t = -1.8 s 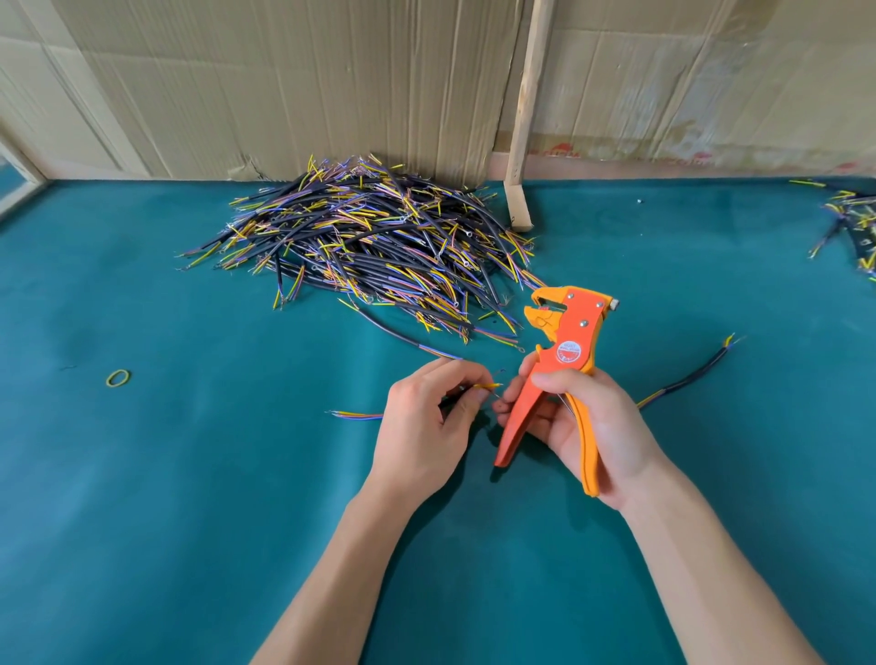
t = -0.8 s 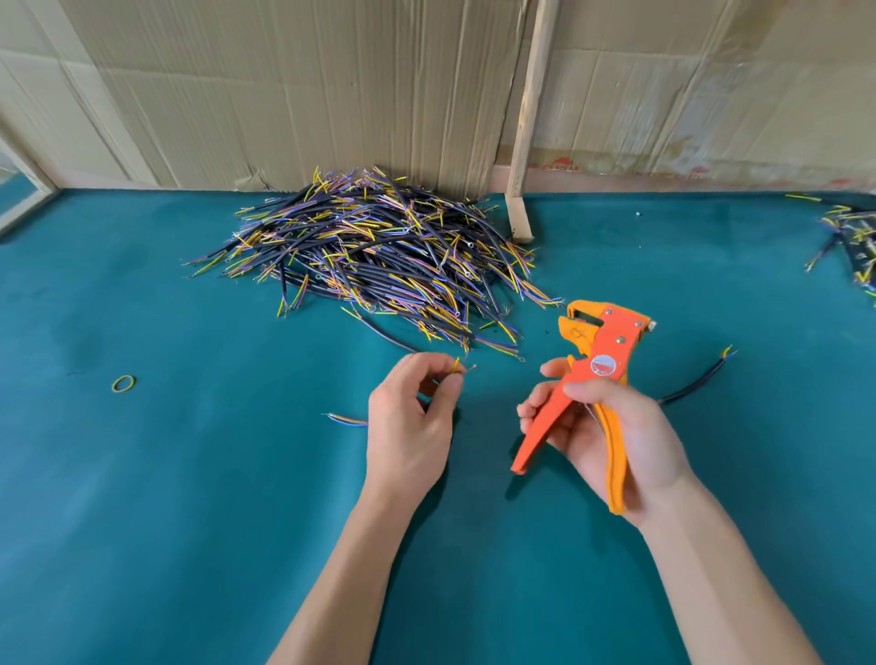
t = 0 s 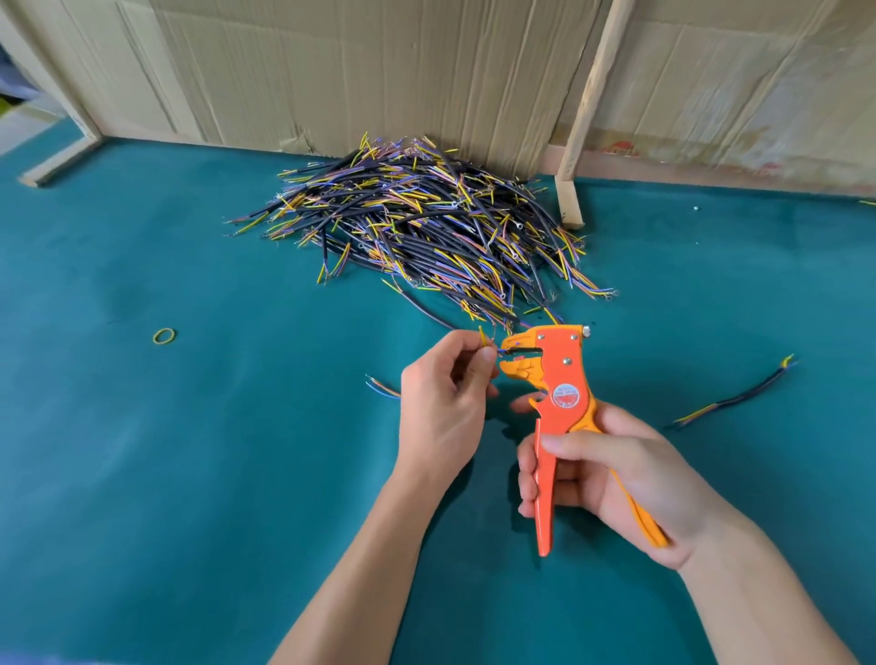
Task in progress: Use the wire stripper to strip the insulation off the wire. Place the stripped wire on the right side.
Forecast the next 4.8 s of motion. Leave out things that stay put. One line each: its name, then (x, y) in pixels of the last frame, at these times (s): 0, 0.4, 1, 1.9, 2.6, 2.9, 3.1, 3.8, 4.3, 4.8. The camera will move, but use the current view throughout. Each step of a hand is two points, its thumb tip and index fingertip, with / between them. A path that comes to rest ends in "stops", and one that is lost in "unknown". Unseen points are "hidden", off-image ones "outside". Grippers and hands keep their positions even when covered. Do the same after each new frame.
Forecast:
orange wire stripper: (565, 406) (569, 403) (569, 405) (566, 404) (627, 375) (628, 374) (634, 376) (821, 489) (762, 464) (730, 436)
short black wire with coloured cores: (445, 374) (442, 377) (442, 379) (445, 378) (467, 382) (504, 395) (513, 394) (795, 380) stops
short black wire with coloured cores: hidden hidden hidden hidden hidden hidden hidden hidden (513, 327) (558, 312)
left hand: (483, 351)/(491, 362) (487, 355)/(494, 362) (481, 356)/(494, 364) (483, 358)/(495, 367) (497, 371)/(511, 372) (520, 395)/(534, 398) (521, 392)/(538, 398) (753, 343)/(739, 325) (514, 326)/(520, 326) (580, 261)/(578, 261)
right hand: (538, 442)/(513, 411) (533, 434)/(517, 425) (531, 433)/(520, 429) (529, 430)/(531, 431) (580, 395)/(560, 373) (592, 396)/(570, 374) (597, 401)/(573, 378) (755, 502)/(726, 466) (703, 496)/(683, 451) (679, 475)/(645, 431)

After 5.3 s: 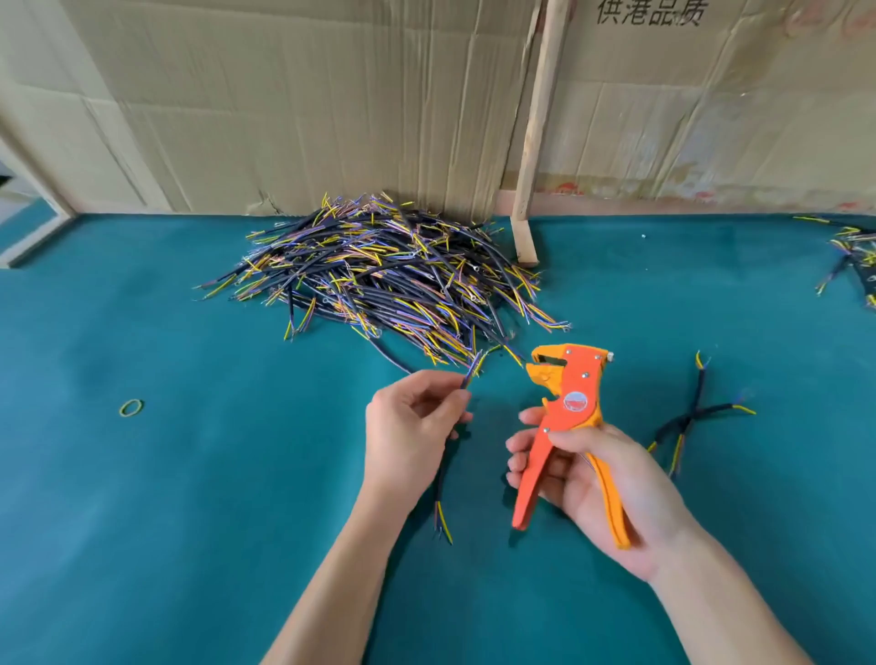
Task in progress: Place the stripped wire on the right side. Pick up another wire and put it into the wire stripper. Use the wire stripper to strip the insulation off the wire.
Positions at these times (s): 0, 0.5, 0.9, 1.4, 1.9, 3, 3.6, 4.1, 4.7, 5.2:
orange wire stripper: (574, 411) (565, 414) (565, 411) (564, 412) (557, 415) (544, 432) (567, 415) (597, 406) (588, 405) (563, 422)
short black wire with coloured cores: (446, 446) (436, 450) (435, 455) (436, 462) (435, 459) (438, 388) (413, 418) (362, 405) (417, 423) (417, 449)
left hand: (461, 396)/(466, 388) (452, 399)/(457, 389) (447, 401)/(455, 395) (456, 395)/(461, 396) (448, 386)/(458, 390) (398, 359)/(381, 343) (465, 421)/(464, 421) (384, 331)/(390, 336) (457, 379)/(467, 383) (459, 405)/(464, 404)
right hand: (547, 442)/(512, 420) (536, 444)/(507, 424) (539, 442)/(507, 422) (540, 443)/(508, 423) (532, 445)/(503, 429) (527, 474)/(485, 449) (545, 441)/(510, 416) (577, 426)/(538, 404) (564, 433)/(529, 407) (538, 457)/(506, 431)

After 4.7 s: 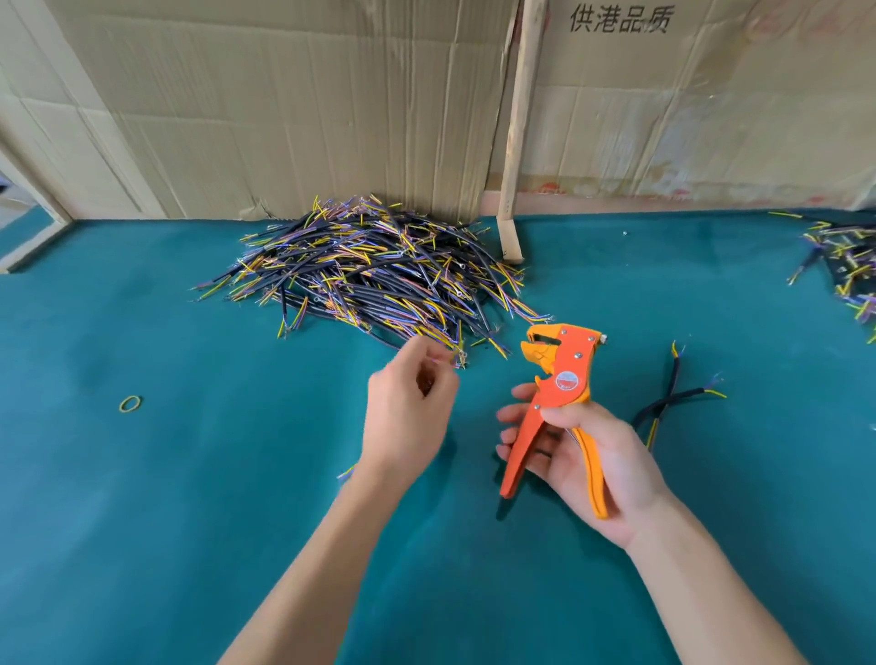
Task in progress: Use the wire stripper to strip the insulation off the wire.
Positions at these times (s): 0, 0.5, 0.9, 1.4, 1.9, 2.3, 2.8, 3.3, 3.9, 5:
orange wire stripper: (564, 391) (540, 407) (539, 407) (524, 416) (525, 424) stops
short black wire with coloured cores: (404, 411) (404, 436) (413, 426) (412, 414) (416, 421) stops
left hand: (441, 370)/(451, 373) (444, 395)/(448, 393) (451, 387)/(461, 381) (439, 376)/(442, 384) (447, 389)/(449, 396) stops
right hand: (540, 416)/(509, 395) (517, 439)/(488, 417) (517, 439)/(491, 419) (505, 453)/(479, 440) (501, 470)/(483, 455) (499, 479)/(485, 461) (496, 469)/(489, 461) stops

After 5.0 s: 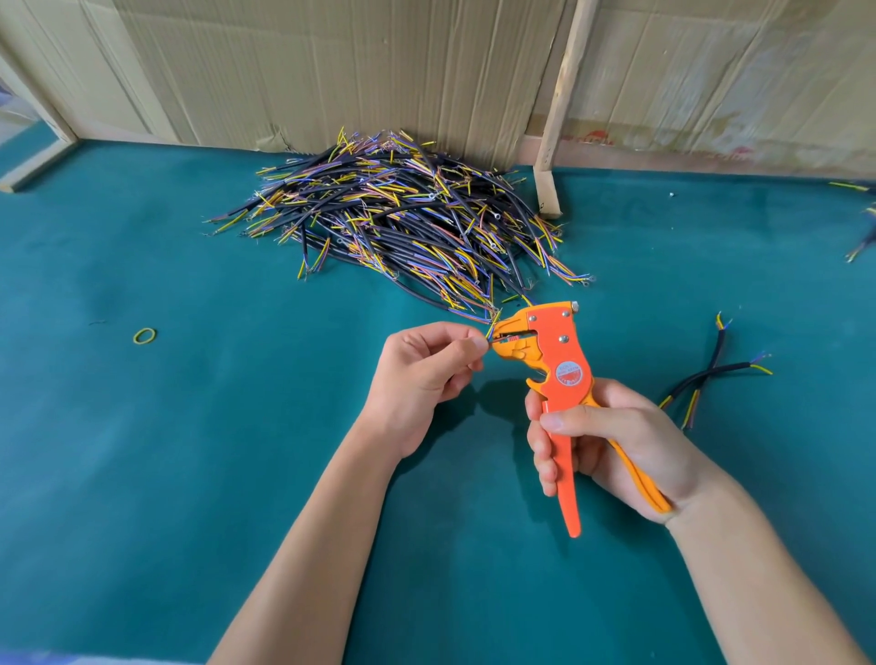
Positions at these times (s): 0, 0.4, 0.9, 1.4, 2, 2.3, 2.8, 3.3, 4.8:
orange wire stripper: (568, 385) (571, 385) (575, 376) (605, 359) (602, 358) (604, 358) (591, 361) stops
short black wire with coloured cores: (448, 373) (449, 373) (445, 370) (459, 374) (468, 386) (467, 385) (468, 386) (458, 371) (462, 392)
left hand: (484, 343)/(486, 352) (486, 345)/(489, 354) (484, 343)/(481, 351) (501, 356)/(506, 358) (515, 374)/(517, 381) (511, 374)/(515, 380) (511, 376)/(515, 381) (494, 353)/(501, 359) (509, 370)/(547, 341)
right hand: (539, 426)/(525, 419) (539, 423)/(530, 421) (529, 404)/(543, 418) (574, 379)/(548, 361) (575, 372)/(545, 361) (577, 369)/(547, 362) (567, 368)/(534, 369) (578, 377)/(544, 374) (548, 393)/(547, 368)

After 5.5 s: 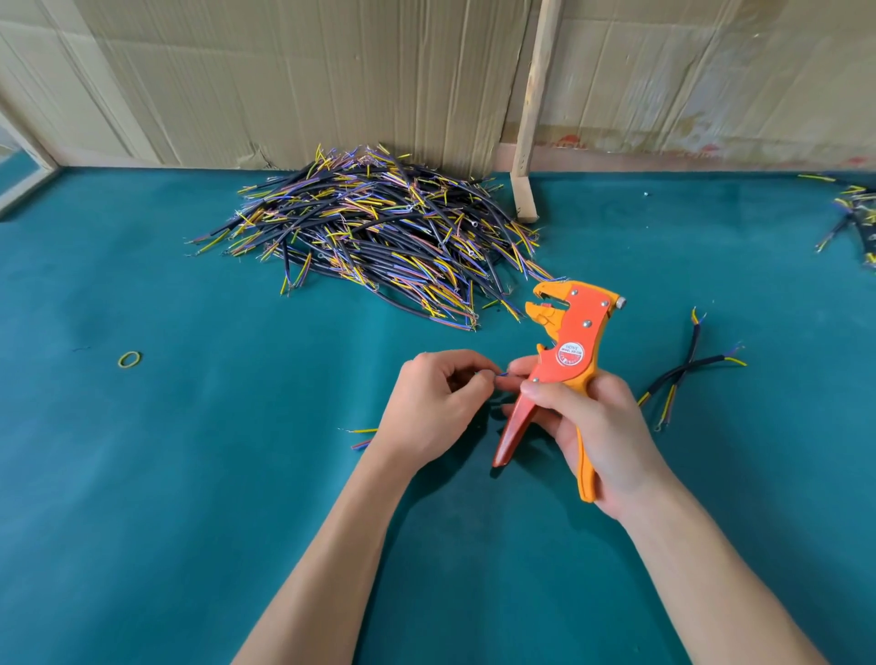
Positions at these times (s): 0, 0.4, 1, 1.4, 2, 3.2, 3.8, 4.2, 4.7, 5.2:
orange wire stripper: (567, 365) (569, 362) (568, 358) (587, 361) (555, 395) stops
short black wire with coloured cores: (445, 395) (448, 392) (448, 388) (440, 379) (437, 378) (439, 380) stops
left hand: (483, 374)/(499, 382) (497, 380)/(497, 385) (492, 378)/(493, 382) (477, 367)/(483, 379) (480, 371)/(485, 374) (478, 375)/(492, 372) (482, 374)/(466, 377) stops
right hand: (524, 387)/(510, 374) (526, 391)/(514, 371) (528, 385)/(512, 368) (550, 387)/(530, 371) (531, 428)/(511, 430) (523, 429)/(524, 437) (523, 427)/(526, 435) (521, 421)/(535, 433) (531, 433)/(513, 435) (520, 426)/(520, 438)

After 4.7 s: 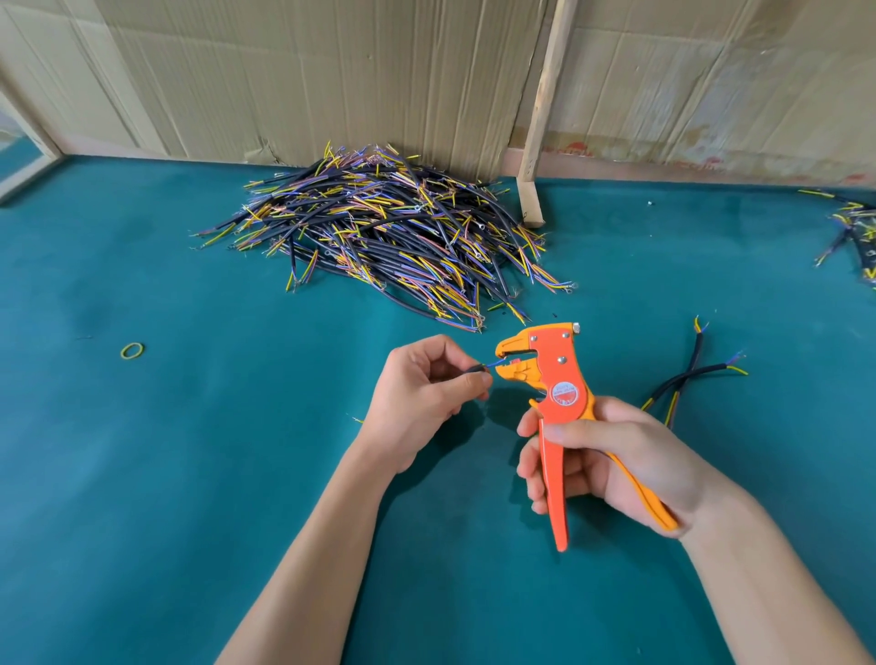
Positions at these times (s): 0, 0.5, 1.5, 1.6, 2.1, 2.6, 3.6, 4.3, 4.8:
orange wire stripper: (565, 403) (563, 403) (567, 403) (568, 402) (567, 402) (571, 397) (583, 360) (670, 344) (681, 353)
short black wire with coloured cores: (443, 383) (439, 383) (441, 383) (441, 384) (441, 384) (444, 384) (465, 398) (459, 374) (575, 371)
left hand: (491, 376)/(473, 379) (489, 379)/(475, 378) (489, 378)/(476, 379) (488, 377)/(477, 378) (488, 379)/(477, 378) (490, 382)/(480, 381) (504, 408)/(494, 404) (494, 368)/(492, 370) (516, 294)/(540, 287)
right hand: (538, 436)/(520, 437) (528, 429)/(527, 440) (530, 424)/(537, 441) (531, 425)/(536, 440) (530, 425)/(539, 437) (533, 414)/(572, 455) (559, 377)/(533, 373) (646, 358)/(616, 346) (645, 377)/(605, 349)

